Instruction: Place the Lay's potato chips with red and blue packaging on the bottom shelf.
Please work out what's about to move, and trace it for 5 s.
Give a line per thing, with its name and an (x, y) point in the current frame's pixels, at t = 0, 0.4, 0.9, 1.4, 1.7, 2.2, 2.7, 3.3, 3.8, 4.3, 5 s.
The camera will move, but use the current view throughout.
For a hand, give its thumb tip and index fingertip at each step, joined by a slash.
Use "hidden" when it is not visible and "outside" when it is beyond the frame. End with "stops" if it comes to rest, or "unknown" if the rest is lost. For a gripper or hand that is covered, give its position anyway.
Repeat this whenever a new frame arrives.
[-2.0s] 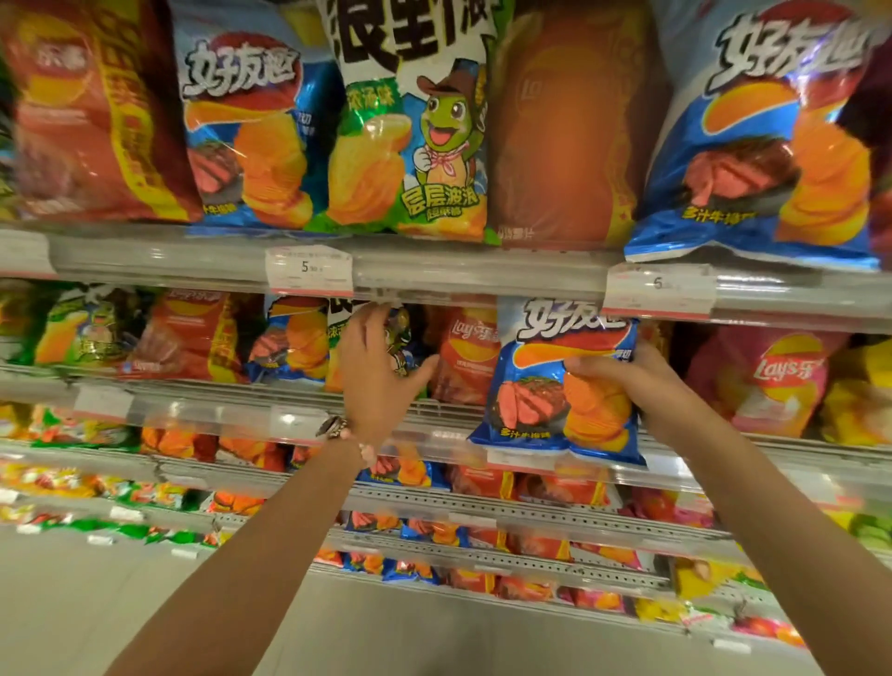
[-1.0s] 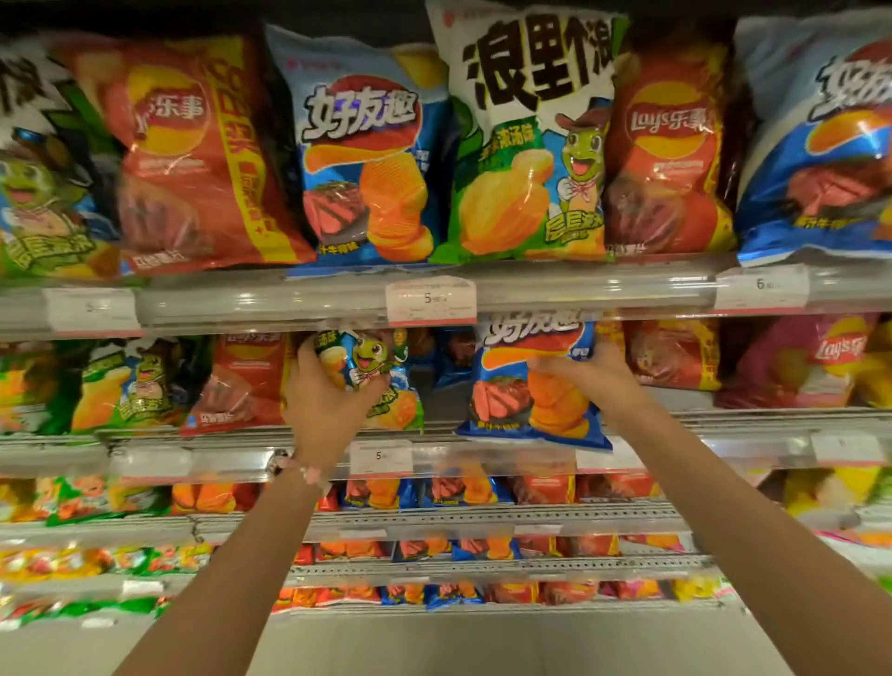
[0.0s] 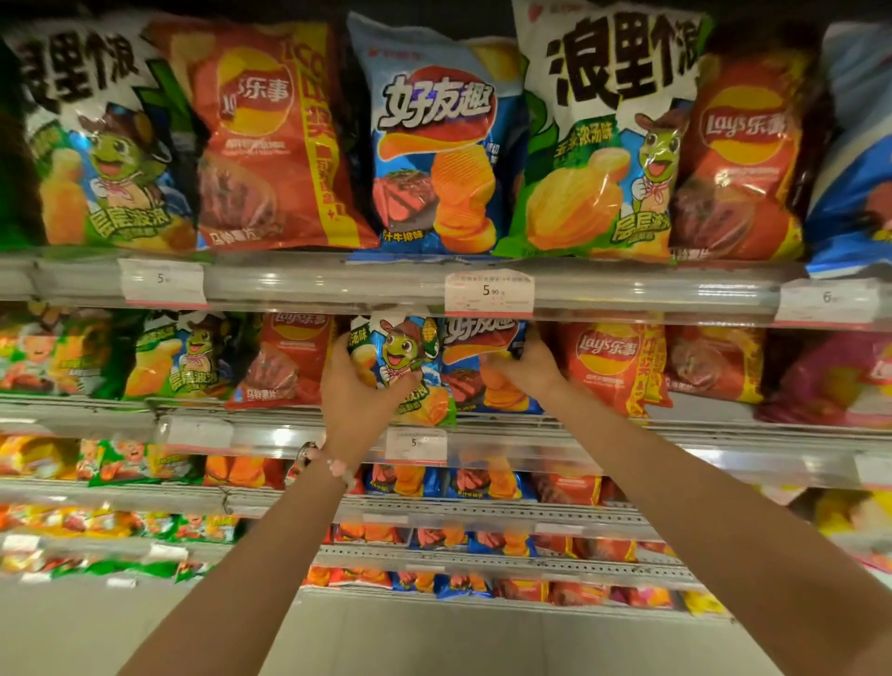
green and white frog chip bag: (399, 365) (418, 370) (390, 367) (371, 372) (370, 372) (357, 361) (299, 354) (301, 360) stops
red Lay's chip bag: (286, 362) (286, 362) (286, 362) (299, 357) (307, 359) (226, 363) (172, 375) (264, 379) (405, 410) (565, 416) (719, 370)
left hand: (420, 374)/(361, 333) (440, 383)/(373, 340) (414, 405)/(345, 340) (299, 362)/(261, 334) (302, 366)/(278, 339) (208, 365)/(183, 312) (141, 392)/(127, 340) (223, 411)/(219, 334) (351, 410)/(385, 361) (562, 414)/(548, 369) (681, 356)/(692, 291)
right hand: (481, 360)/(509, 330) (442, 346)/(466, 315) (373, 370)/(427, 317) (364, 363)/(425, 320) (360, 362)/(437, 322) (344, 344)/(399, 317) (282, 344)/(337, 310) (242, 350)/(325, 327) (402, 413)/(456, 371) (562, 410)/(624, 375) (743, 343)/(763, 320)

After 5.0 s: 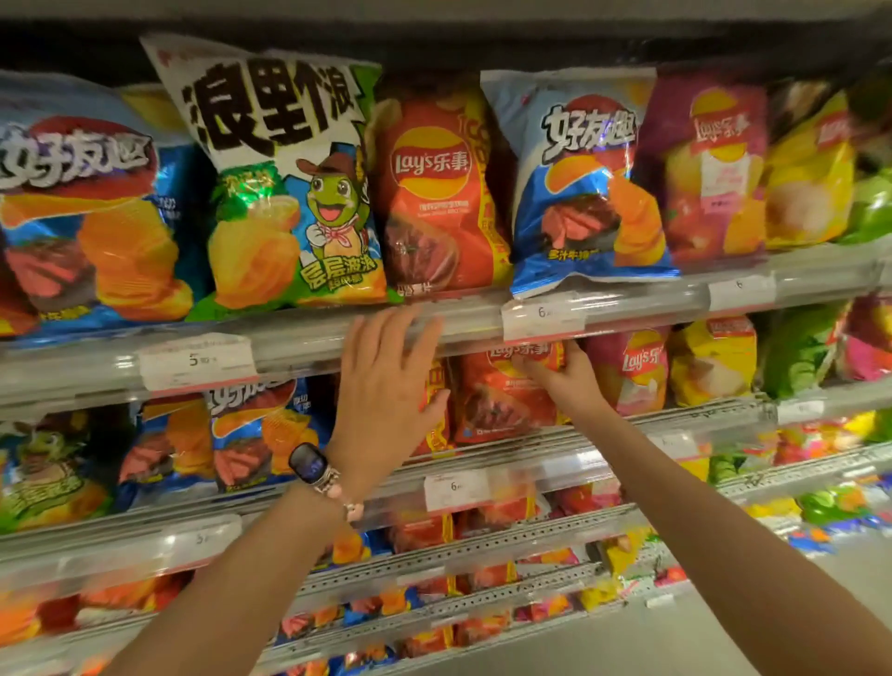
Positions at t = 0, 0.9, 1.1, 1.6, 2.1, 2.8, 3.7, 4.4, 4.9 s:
blue steak-flavor chip bag: (583, 178) (583, 178) (583, 178) (583, 178) (583, 178) (595, 173) (531, 181) (311, 184) (300, 196)
green and white frog chip bag: (279, 181) (279, 181) (279, 181) (279, 181) (279, 181) (279, 181) (272, 179) (26, 192) outside
left hand: (438, 389)/(428, 324) (444, 385)/(431, 293) (446, 388)/(431, 294) (467, 365)/(446, 269) (519, 317)/(497, 181) (529, 293)/(474, 189) (348, 209)/(150, 114) (125, 239)/outside (35, 285)/outside
right hand: (513, 360)/(530, 335) (519, 382)/(543, 363) (521, 382)/(546, 358) (563, 363)/(573, 329) (603, 190)/(644, 135) (614, 174)/(624, 139) (540, 194)/(569, 129) (298, 183)/(344, 138) (312, 212)/(345, 122)

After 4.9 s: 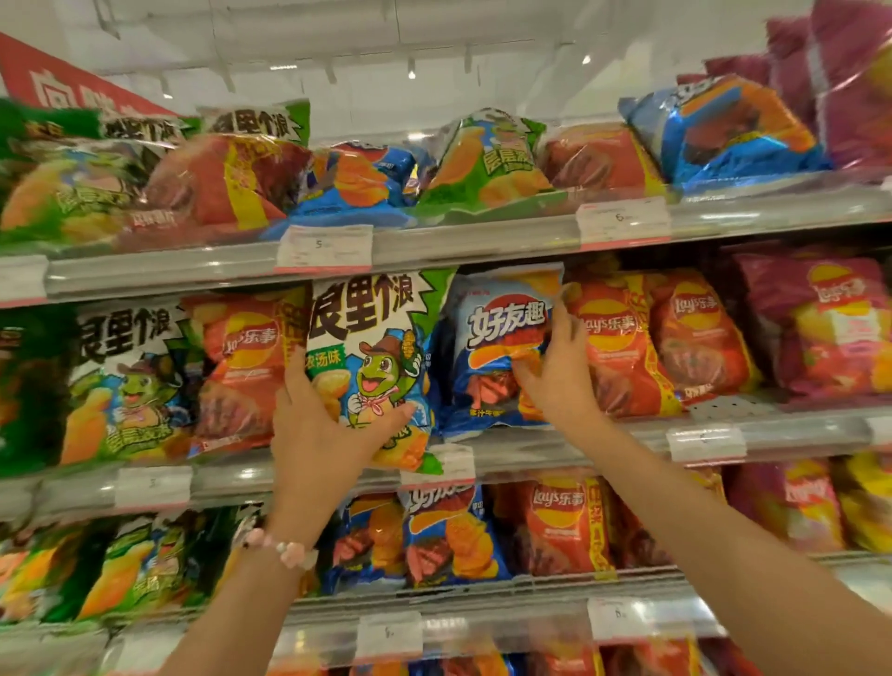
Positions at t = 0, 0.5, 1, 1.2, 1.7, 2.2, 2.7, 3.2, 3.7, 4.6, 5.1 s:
green and white frog chip bag: (374, 369) (391, 370) (418, 371) (411, 373) (412, 373) (403, 370) (363, 375) (280, 360) (297, 367) (274, 369) (274, 369)
red Lay's chip bag: (244, 371) (244, 371) (244, 371) (244, 371) (264, 366) (266, 360) (194, 375) (116, 397) (139, 403) (369, 417) (566, 382)
left hand: (418, 411)/(315, 343) (429, 415)/(330, 343) (466, 414)/(350, 347) (458, 421)/(341, 354) (305, 416)/(219, 339) (284, 415)/(229, 336) (194, 440)/(124, 342) (104, 481)/(8, 376) (129, 487)/(43, 381) (304, 457)/(288, 367) (567, 400)/(548, 366)
right hand: (520, 361)/(545, 304) (510, 364)/(511, 319) (440, 364)/(467, 313) (405, 393)/(454, 312) (416, 370)/(460, 312) (397, 364)/(450, 307) (348, 372)/(396, 312) (257, 352)/(303, 310) (267, 372)/(322, 340) (366, 417)/(446, 363) (592, 390)/(668, 313)

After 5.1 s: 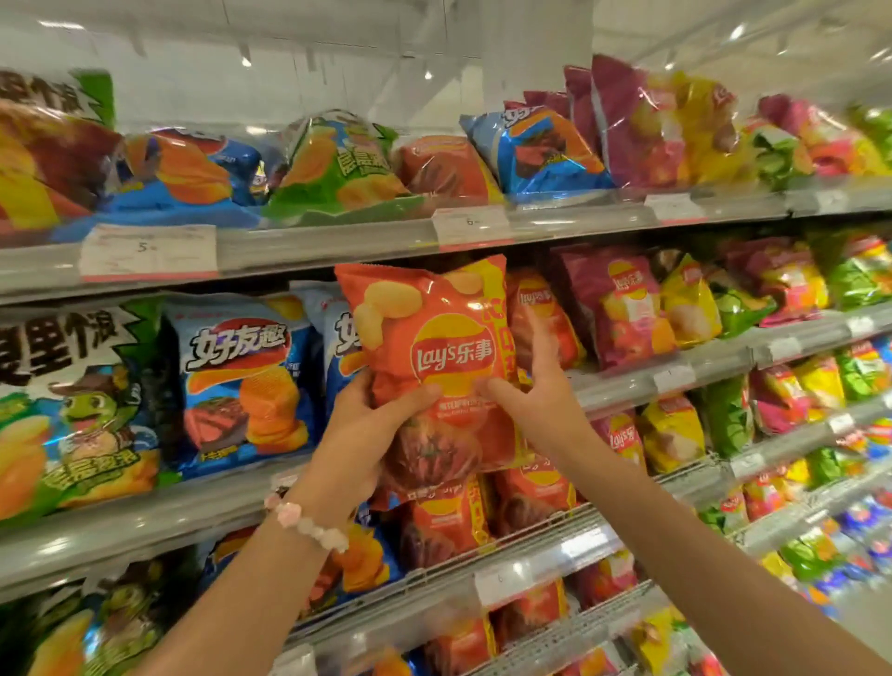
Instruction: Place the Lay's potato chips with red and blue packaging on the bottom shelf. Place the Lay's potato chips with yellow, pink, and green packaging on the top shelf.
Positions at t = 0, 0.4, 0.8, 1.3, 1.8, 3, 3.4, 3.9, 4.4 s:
red Lay's chip bag: (439, 374) (529, 331) (580, 346) (551, 312) (543, 320) (553, 327) stops
blue steak-flavor chip bag: (537, 153) (537, 153) (537, 153) (537, 153) (537, 153) (519, 162) (521, 161) (526, 108) (491, 101)
left hand: (442, 389)/(421, 361) (549, 350)/(531, 332) (571, 426)/(527, 334) (532, 431)/(514, 329) (532, 431)/(529, 336) (505, 252)/(490, 192) (507, 245)/(493, 194) (428, 177)/(377, 101) (395, 179)/(310, 128)
right hand: (462, 377)/(516, 304) (535, 380)/(579, 286) (595, 379)/(610, 297) (557, 325)/(579, 274) (553, 334)/(567, 286) (531, 157)/(559, 90) (529, 164)/(545, 121) (540, 112)/(559, 85) (504, 113)/(524, 75)

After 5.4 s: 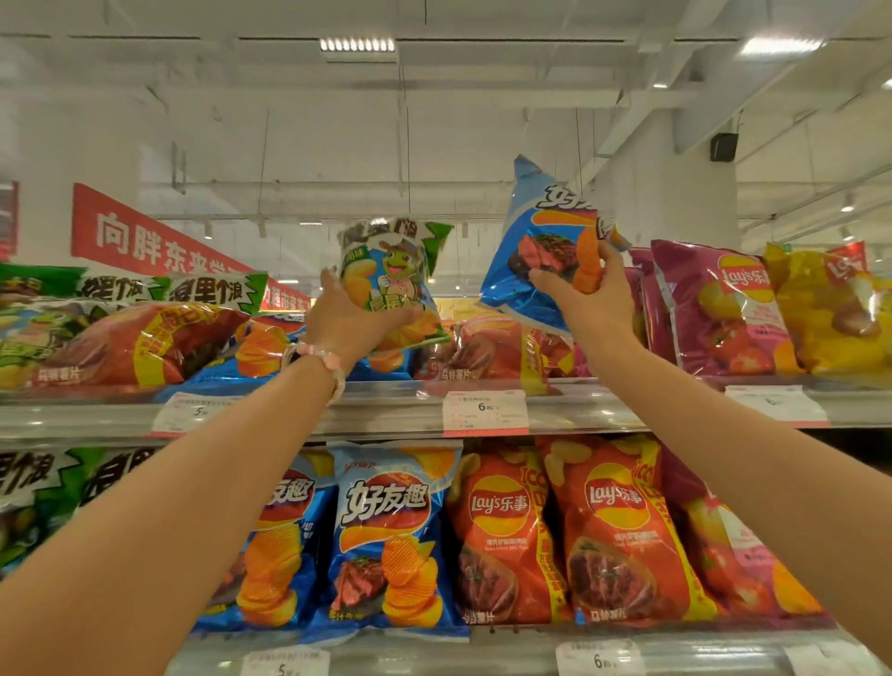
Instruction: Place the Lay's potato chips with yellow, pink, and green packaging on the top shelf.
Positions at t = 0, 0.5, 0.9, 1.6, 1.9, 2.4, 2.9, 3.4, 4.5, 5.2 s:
blue steak-flavor chip bag: (553, 251) (388, 299) (382, 342) (390, 345) stops
green and white frog chip bag: (390, 283) (287, 265) (237, 273) (193, 257) (240, 271) (266, 263) (267, 262) (221, 304) (191, 317) (191, 317)
red Lay's chip bag: (139, 346) (139, 346) (139, 346) (139, 346) (139, 346) (145, 347) (92, 287) outside (255, 290) (581, 293)
left hand: (418, 307)/(337, 267) (299, 288)/(221, 247) (217, 299)/(173, 246) (104, 324)/(117, 252) (119, 364)/(119, 298) (150, 363)/(145, 308) (101, 313)/(73, 252) outside (240, 340)/(213, 245) (568, 320)/(517, 285)
right hand: (532, 271)/(584, 239) (362, 311)/(414, 269) (347, 352)/(408, 318) (128, 275)/(179, 221) (172, 280)/(243, 234) (199, 264)/(253, 223) (195, 256)/(235, 228) (132, 303)/(203, 279) (238, 299)/(318, 280) (602, 306)/(607, 295)

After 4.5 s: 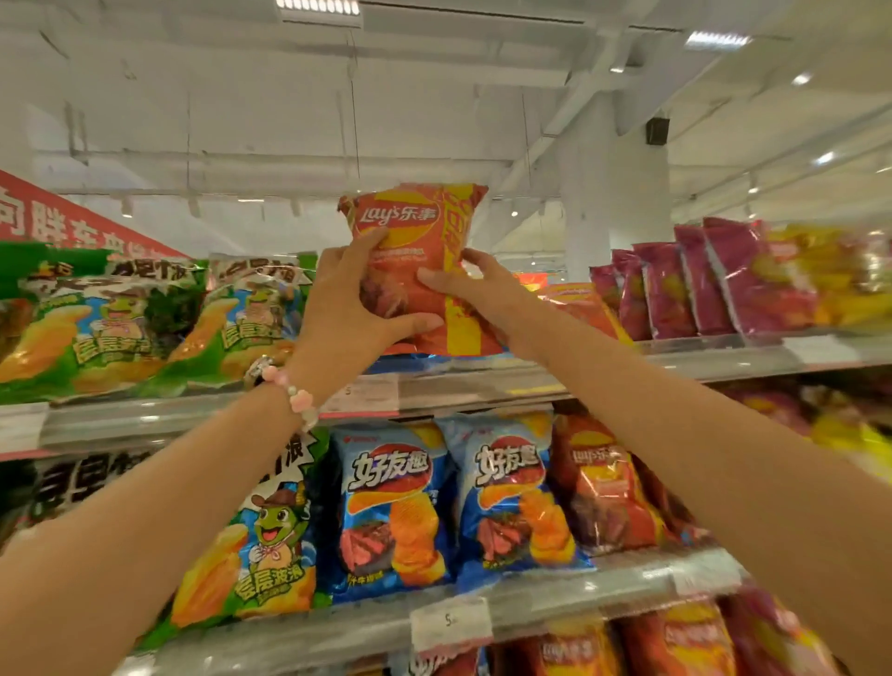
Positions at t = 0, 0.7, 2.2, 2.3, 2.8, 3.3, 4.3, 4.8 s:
red Lay's chip bag: (415, 268) (692, 263) (655, 303) (656, 304) (671, 302) (661, 307) stops
yellow Lay's chip bag: (843, 276) (843, 276) (843, 276) (843, 276) (843, 276) (843, 276) (853, 257) (877, 229)
left hand: (442, 315)/(386, 223) (700, 287)/(627, 259) (693, 331)/(622, 292) (702, 330)/(628, 295) (725, 306)/(681, 259) outside/(863, 239) outside/(850, 242) outside/(876, 219)
right hand: (414, 276)/(449, 258) (726, 274)/(714, 265) (707, 310)/(695, 281) (706, 310)/(697, 283) (798, 297)/(794, 254) outside outside outside

